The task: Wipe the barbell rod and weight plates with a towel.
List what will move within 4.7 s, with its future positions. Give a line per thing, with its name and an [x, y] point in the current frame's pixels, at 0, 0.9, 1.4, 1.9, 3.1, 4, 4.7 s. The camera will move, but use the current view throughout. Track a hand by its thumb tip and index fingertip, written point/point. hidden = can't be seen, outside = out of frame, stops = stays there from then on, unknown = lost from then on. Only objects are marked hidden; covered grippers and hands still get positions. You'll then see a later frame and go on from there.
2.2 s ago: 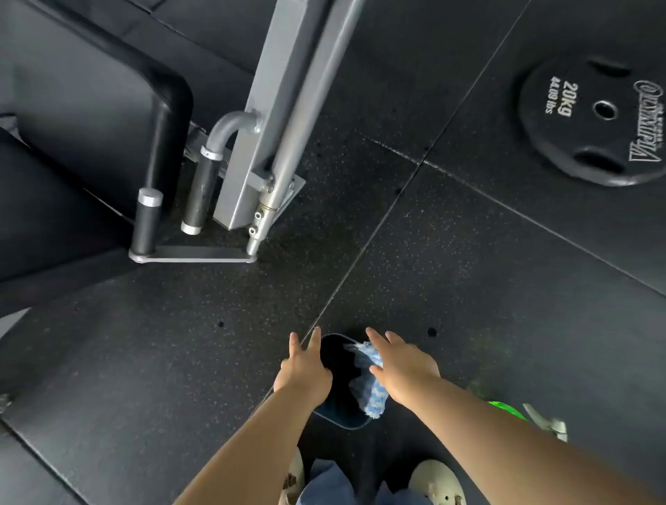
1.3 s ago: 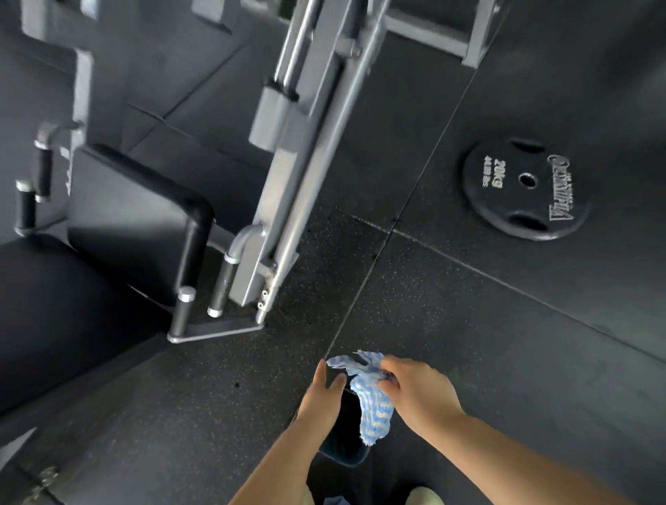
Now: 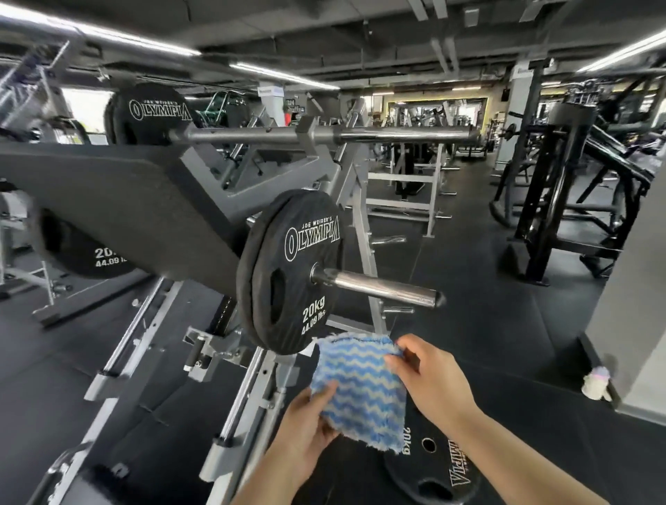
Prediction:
blue and white zigzag towel: [360, 389] [423, 357] [382, 346] [410, 307] [337, 292] [346, 296] [425, 305]
left hand: [340, 387]/[345, 385] [392, 331]/[388, 341] [346, 321]/[353, 327] [346, 308]/[351, 310] [319, 277]/[328, 277] [315, 272]/[329, 273] [407, 288]/[416, 296]
right hand: [387, 354]/[395, 361] [442, 327]/[461, 328] [421, 321]/[433, 329] [443, 267]/[441, 266] [313, 272]/[324, 268] [310, 272]/[322, 272] [392, 279]/[389, 294]

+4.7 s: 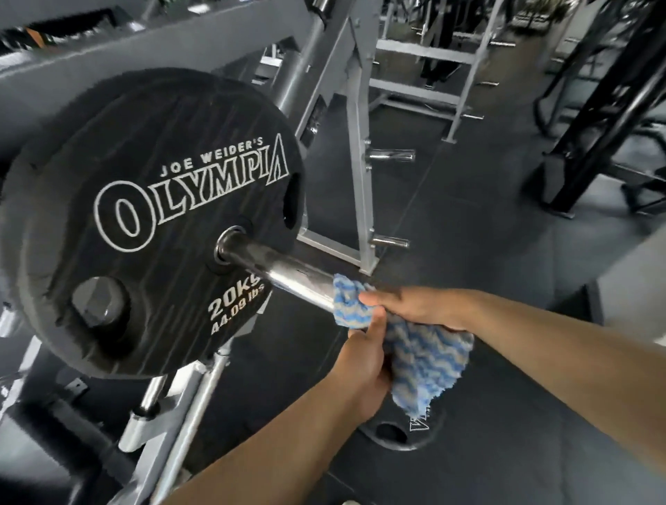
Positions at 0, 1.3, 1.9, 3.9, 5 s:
blue and white zigzag towel: [408, 346] [401, 333] [329, 302] [398, 334] [258, 260]
left hand: [382, 305]/[397, 311] [416, 332]/[425, 321] [277, 251]/[293, 259] [412, 319]/[436, 327] [248, 256]/[264, 253]
right hand: [355, 293]/[347, 311] [405, 312]/[391, 299] [278, 260]/[269, 239] [428, 312]/[420, 337] [270, 278]/[241, 224]

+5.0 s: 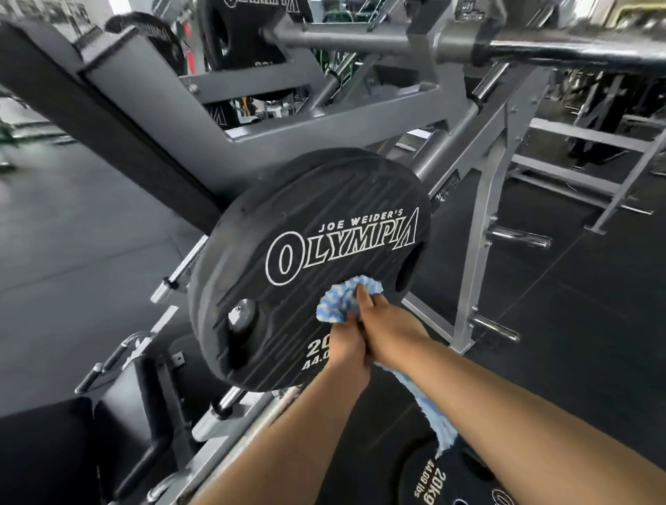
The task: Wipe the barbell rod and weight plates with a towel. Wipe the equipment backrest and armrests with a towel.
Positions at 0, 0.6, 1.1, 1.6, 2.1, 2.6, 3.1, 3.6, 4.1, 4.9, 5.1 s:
blue and white zigzag towel: [364, 318] [366, 332] [312, 165] [175, 47] [181, 121] [180, 138] [180, 117] [250, 155] [187, 114] [141, 112] [178, 142]
left hand: [357, 311]/[373, 313] [355, 278]/[378, 283] outside/[255, 20] outside [52, 0]/[88, 26] outside/[83, 12] [85, 26]/[76, 43] [151, 75]/[143, 31] [139, 76]/[116, 6] outside outside
right hand: [371, 338]/[359, 279] [360, 279]/[346, 255] [287, 34]/outside outside [91, 52]/[93, 40] [123, 90]/[88, 58] [140, 113]/[93, 64] [235, 149]/[210, 98] [162, 34]/[149, 56] [82, 34]/[108, 53] [160, 131]/[143, 109]

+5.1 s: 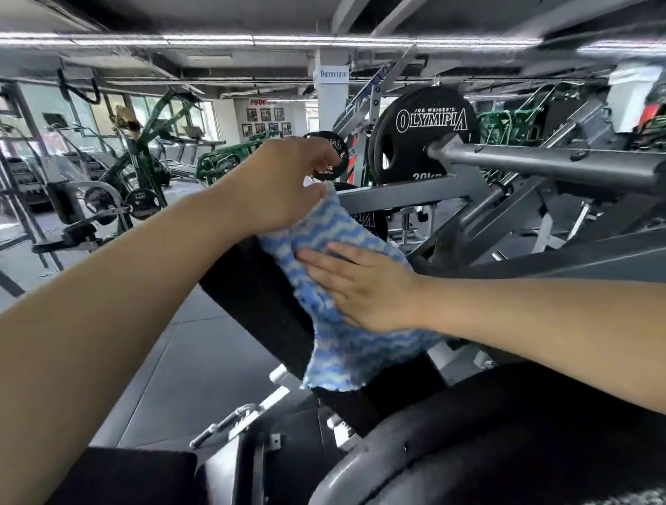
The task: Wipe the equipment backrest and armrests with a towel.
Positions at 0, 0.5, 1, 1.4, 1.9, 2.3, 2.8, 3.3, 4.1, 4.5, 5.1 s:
blue and white zigzag towel: [341, 302] [409, 312] [518, 304] [418, 324] [418, 333] [562, 288] [584, 281] [633, 286] [643, 280] [523, 298] [619, 282]
left hand: [326, 178]/[338, 155] [338, 266]/[362, 227] [369, 281]/[365, 254] [369, 279]/[376, 248] [402, 248]/[396, 250] [450, 289]/[424, 278] [496, 284]/[466, 271] [543, 296]/[534, 255] [537, 291]/[546, 252] [538, 292]/[528, 263] [539, 292]/[546, 254]
right hand: [327, 293]/[317, 264] [415, 350]/[386, 311] [496, 264]/[484, 256] [393, 335]/[385, 278] [394, 347]/[379, 277] [540, 274]/[517, 244] [566, 262]/[552, 238] [624, 242]/[617, 234] [630, 231]/[656, 233] [534, 253]/[524, 269] [612, 230]/[607, 251]

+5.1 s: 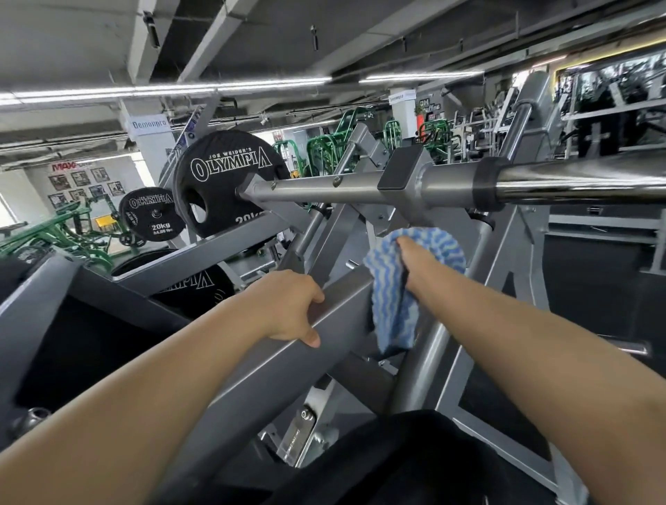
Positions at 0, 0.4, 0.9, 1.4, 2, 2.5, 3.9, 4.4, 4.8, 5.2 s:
blue and white zigzag towel: [404, 281] [403, 284] [316, 358] [320, 355] [273, 388] [261, 389] [91, 476] outside outside outside
left hand: [322, 339]/[325, 291] [323, 338]/[325, 285] [316, 345]/[301, 320] [303, 360]/[292, 318] [218, 410]/[210, 355] [222, 429]/[207, 343] outside [127, 472]/[135, 411] [116, 472]/[132, 407] [83, 435]/[108, 394]
right hand: [381, 240]/[389, 255] [383, 243]/[402, 266] [309, 325]/[312, 334] [363, 342]/[346, 314] [310, 350]/[279, 305] [291, 409]/[253, 323] outside/[31, 499] outside/[220, 478] outside outside

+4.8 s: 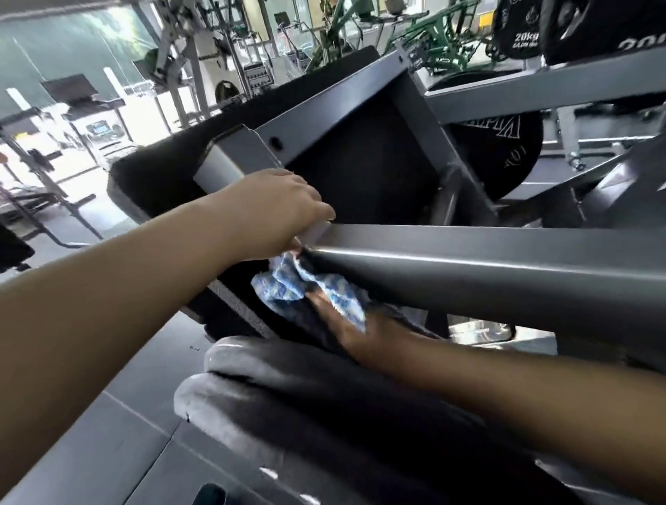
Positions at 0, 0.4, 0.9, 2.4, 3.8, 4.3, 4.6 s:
blue and white zigzag towel: [310, 294] [303, 255] [366, 330] [352, 363] [364, 336] [259, 136] [255, 176]
left hand: [307, 248]/[338, 215] [293, 214]/[319, 196] [330, 277]/[373, 222] [318, 320]/[385, 239] [303, 249]/[371, 223] [205, 137]/[208, 71] [170, 126]/[177, 52]
right hand: [315, 343]/[330, 284] [324, 297]/[306, 263] [392, 357]/[406, 365] [361, 400]/[345, 402] [378, 325]/[368, 333] [228, 127]/[216, 115] [195, 135]/[214, 138]

